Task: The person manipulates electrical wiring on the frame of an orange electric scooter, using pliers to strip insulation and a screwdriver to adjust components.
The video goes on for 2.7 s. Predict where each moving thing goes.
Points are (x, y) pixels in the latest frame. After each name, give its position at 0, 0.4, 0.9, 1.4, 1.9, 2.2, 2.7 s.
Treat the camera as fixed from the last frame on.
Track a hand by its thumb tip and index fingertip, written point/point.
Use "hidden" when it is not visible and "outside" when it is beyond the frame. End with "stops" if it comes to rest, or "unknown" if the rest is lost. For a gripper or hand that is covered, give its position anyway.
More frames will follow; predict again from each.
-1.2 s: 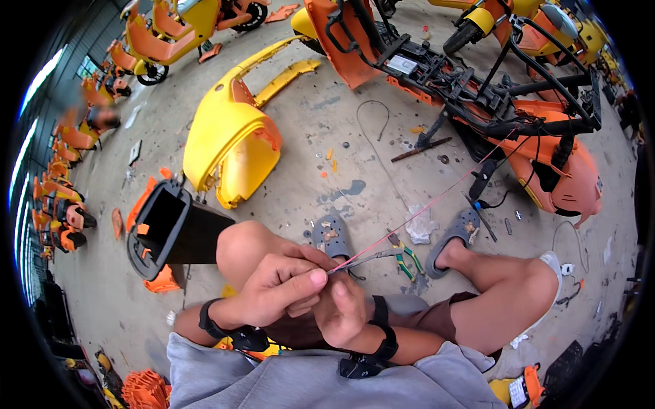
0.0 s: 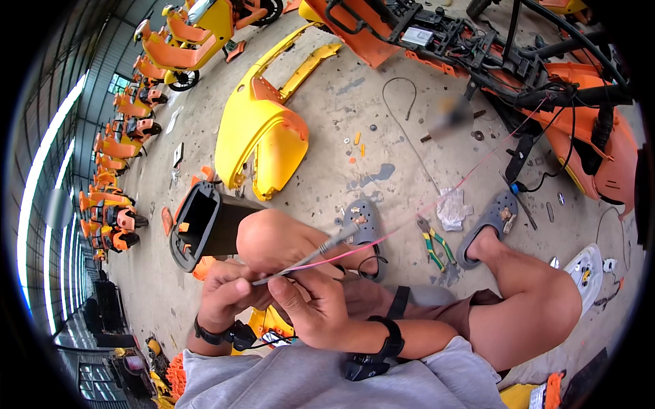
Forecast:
grey cable with connector: (315, 254) (315, 253) (312, 271) (278, 287) (259, 290) (227, 254) (283, 260)
thin pink wire: (420, 213) (419, 198) (377, 247) (382, 237) (393, 258) (350, 230) (376, 247)
left hand: (240, 280)/(241, 297) (316, 315)/(335, 276) (301, 314)/(312, 303) (253, 317)/(269, 310) (246, 322)/(264, 316) (217, 284)/(241, 293) (258, 267)/(275, 290)
right hand: (277, 284)/(258, 271) (283, 300)/(271, 294) (275, 310)/(273, 308) (233, 332)/(230, 324) (250, 333)/(247, 323) (295, 301)/(284, 265) (271, 282)/(262, 241)

